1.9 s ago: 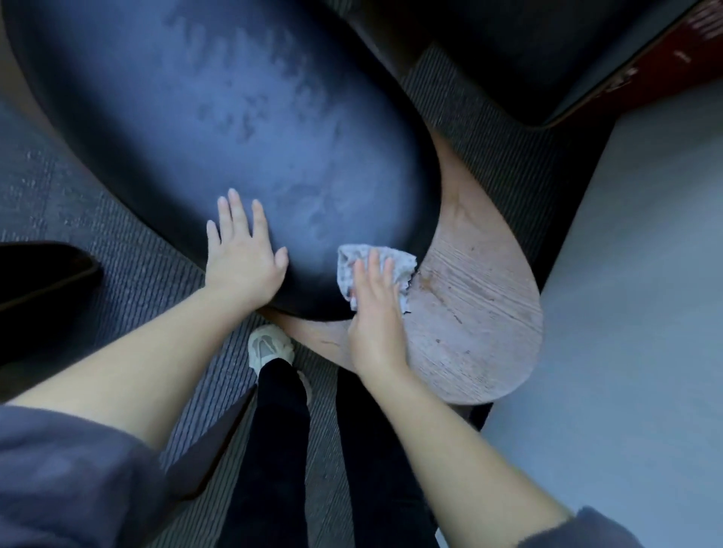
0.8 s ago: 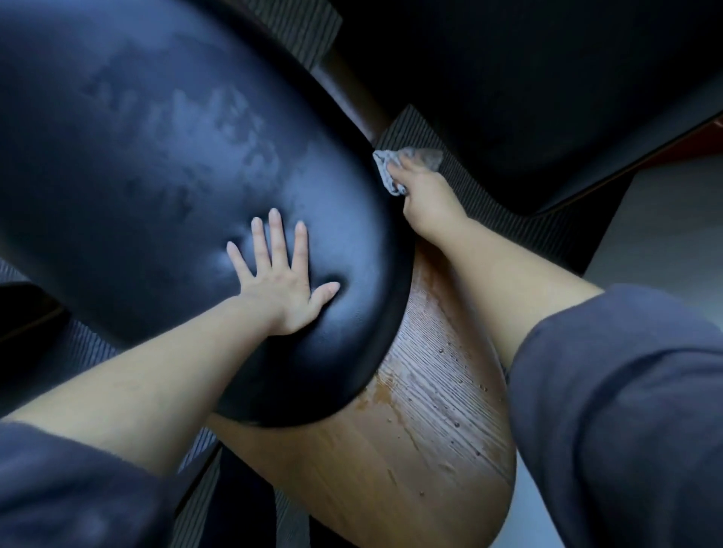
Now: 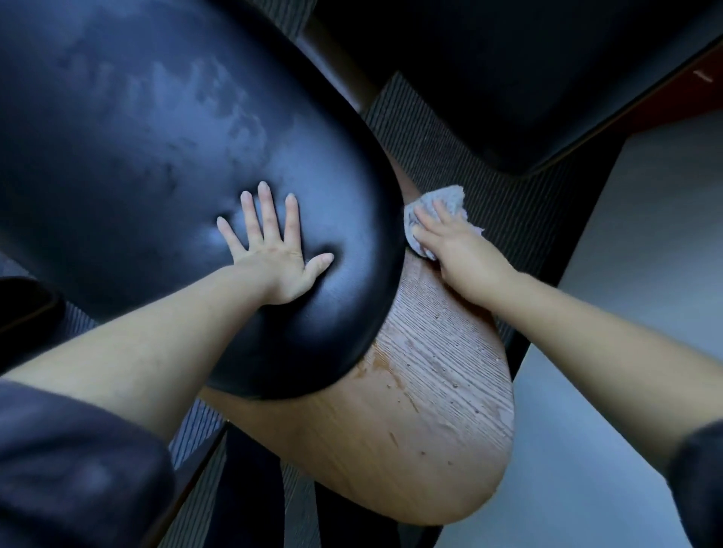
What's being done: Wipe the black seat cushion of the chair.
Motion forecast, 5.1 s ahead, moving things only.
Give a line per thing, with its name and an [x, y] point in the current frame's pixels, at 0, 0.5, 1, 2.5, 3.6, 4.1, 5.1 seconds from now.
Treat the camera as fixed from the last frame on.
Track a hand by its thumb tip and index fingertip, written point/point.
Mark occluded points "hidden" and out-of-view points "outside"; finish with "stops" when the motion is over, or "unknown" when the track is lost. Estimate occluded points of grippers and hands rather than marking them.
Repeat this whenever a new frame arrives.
light gray cleaning cloth: [438, 220] [449, 240] [444, 276] [251, 424] [320, 416] [362, 424] [448, 266]
left hand: [332, 251]/[288, 195] [329, 250]/[289, 195] [293, 293]/[281, 242] [167, 339]/[166, 285] [188, 330]/[138, 265] [253, 349]/[227, 290] [330, 340]/[293, 280]
right hand: [446, 249]/[414, 222] [437, 262]/[412, 229] [430, 299]/[411, 268] [230, 452]/[234, 408] [322, 453]/[299, 408] [353, 466]/[327, 424] [443, 288]/[425, 260]

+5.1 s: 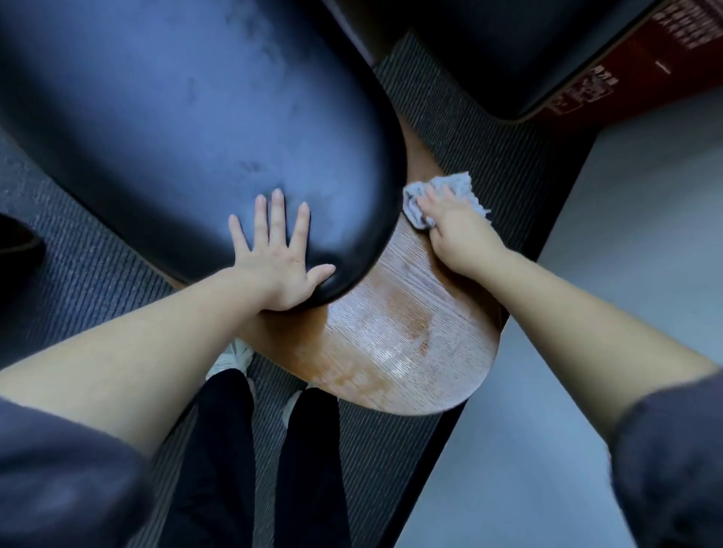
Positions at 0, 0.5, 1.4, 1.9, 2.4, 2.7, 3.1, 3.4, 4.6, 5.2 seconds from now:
light gray cleaning cloth: [444, 201] [458, 227] [453, 287] [458, 284] [435, 314] [413, 316] [371, 351] [318, 344] [465, 301] [445, 183]
left hand: [332, 260]/[300, 202] [332, 262]/[301, 204] [333, 262]/[302, 202] [333, 261]/[301, 202] [318, 264]/[298, 207] [291, 289]/[290, 235] [239, 275]/[243, 217] [210, 272]/[221, 216] [283, 286]/[292, 221] [318, 277]/[310, 210]
right hand: [438, 221]/[422, 197] [442, 251]/[434, 219] [431, 316]/[416, 283] [442, 309]/[417, 275] [415, 345]/[401, 303] [374, 335]/[384, 287] [333, 362]/[357, 316] [282, 380]/[307, 336] [422, 314]/[456, 277] [413, 198]/[427, 165]

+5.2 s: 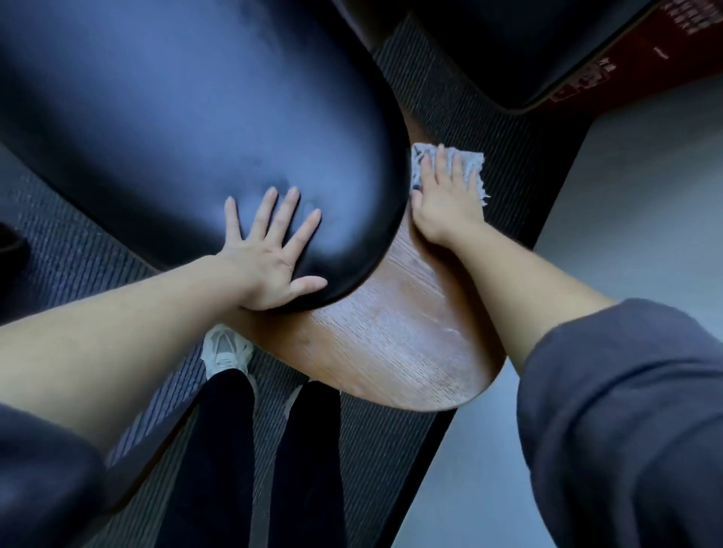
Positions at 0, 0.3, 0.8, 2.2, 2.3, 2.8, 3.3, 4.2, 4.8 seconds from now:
light gray cleaning cloth: [448, 173] [442, 167] [386, 307] [374, 345] [433, 303] [444, 247] [438, 220] [294, 331] [169, 308]
left hand: [326, 274]/[314, 205] [324, 274]/[310, 208] [322, 274]/[313, 207] [295, 307]/[292, 237] [309, 282]/[292, 217] [315, 266]/[276, 210] [316, 271]/[274, 212] [161, 273]/[169, 208] [98, 253]/[135, 201]
right hand: [416, 189]/[429, 155] [414, 188]/[423, 151] [354, 341]/[364, 301] [350, 374]/[350, 323] [404, 321]/[407, 275] [418, 264]/[426, 223] [414, 236]/[414, 198] [281, 357]/[273, 325] [165, 334]/[150, 309]

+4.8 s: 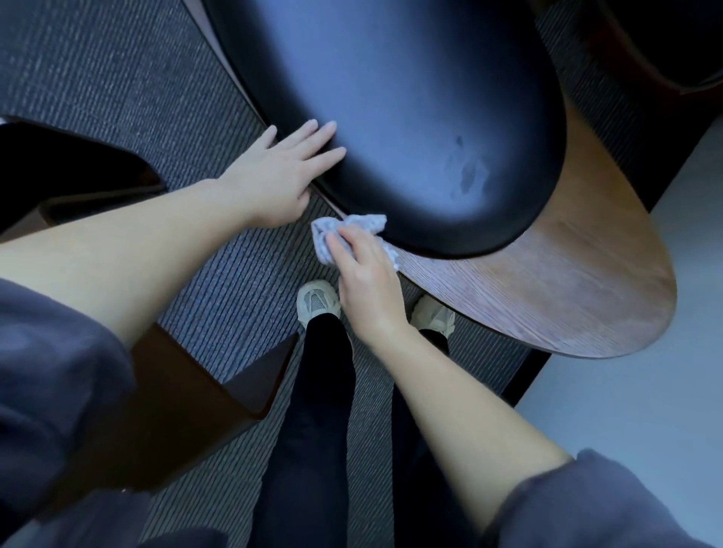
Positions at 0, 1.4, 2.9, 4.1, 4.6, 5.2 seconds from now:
light gray cleaning cloth: [351, 240] [584, 228] [644, 292] [605, 227] [503, 287] [552, 298]
left hand: [302, 183]/[337, 141] [438, 245]/[441, 187] [475, 259]/[479, 192] [438, 251]/[452, 191] [409, 241]/[438, 189] [416, 242]/[432, 188]
right hand: [346, 262]/[335, 239] [584, 245]/[563, 238] [612, 307]/[589, 262] [573, 231]/[587, 195] [471, 289]/[495, 258] [519, 301]/[537, 267]

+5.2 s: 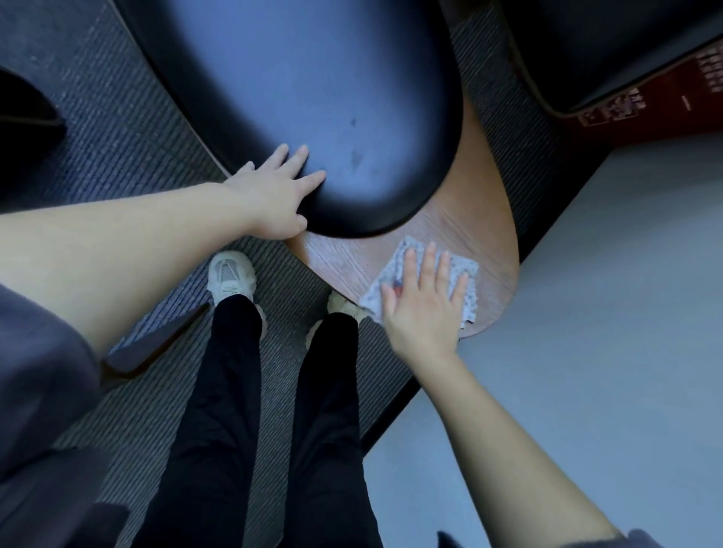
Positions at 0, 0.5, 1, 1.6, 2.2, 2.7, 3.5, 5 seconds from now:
light gray cleaning cloth: [421, 284] [476, 191] [481, 143] [490, 205] [479, 211] [450, 238] [386, 265] [415, 296]
left hand: [296, 213]/[321, 163] [385, 219]/[372, 154] [391, 230]/[369, 154] [392, 232]/[368, 156] [391, 230]/[367, 156] [391, 228]/[368, 156] [368, 206]/[376, 156] [366, 214]/[373, 159]
right hand: [390, 283]/[416, 254] [451, 190]/[467, 162] [466, 147]/[473, 118] [464, 209]/[467, 177] [450, 217]/[456, 184] [419, 242]/[428, 205] [356, 257]/[392, 230] [386, 271]/[436, 262]

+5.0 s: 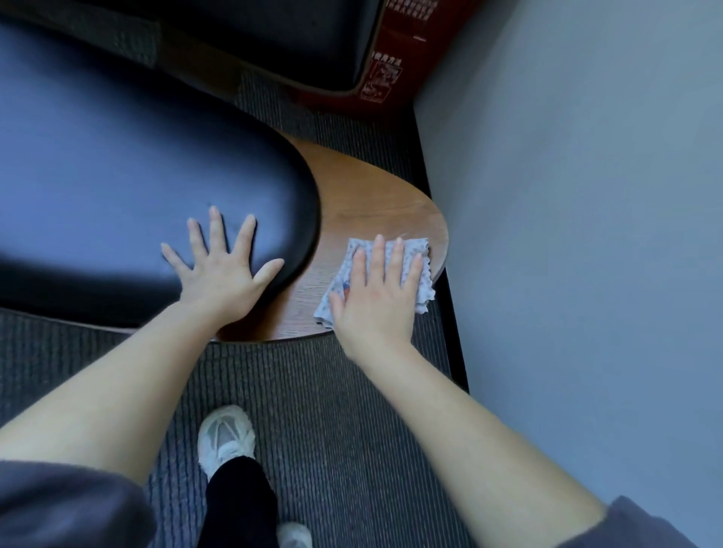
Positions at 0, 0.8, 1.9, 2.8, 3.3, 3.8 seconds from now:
light gray cleaning cloth: [377, 280] [393, 279] [370, 184] outside [179, 73] [184, 66]
left hand: [281, 257]/[250, 216] [287, 259]/[250, 215] [278, 276]/[247, 237] [195, 85]/[172, 75] [194, 104]/[131, 74] [195, 110]/[134, 77]
right hand: [336, 283]/[367, 241] [351, 280]/[374, 238] [348, 188]/[352, 163] outside/[208, 12] [200, 93]/[178, 75] [196, 84]/[164, 64]

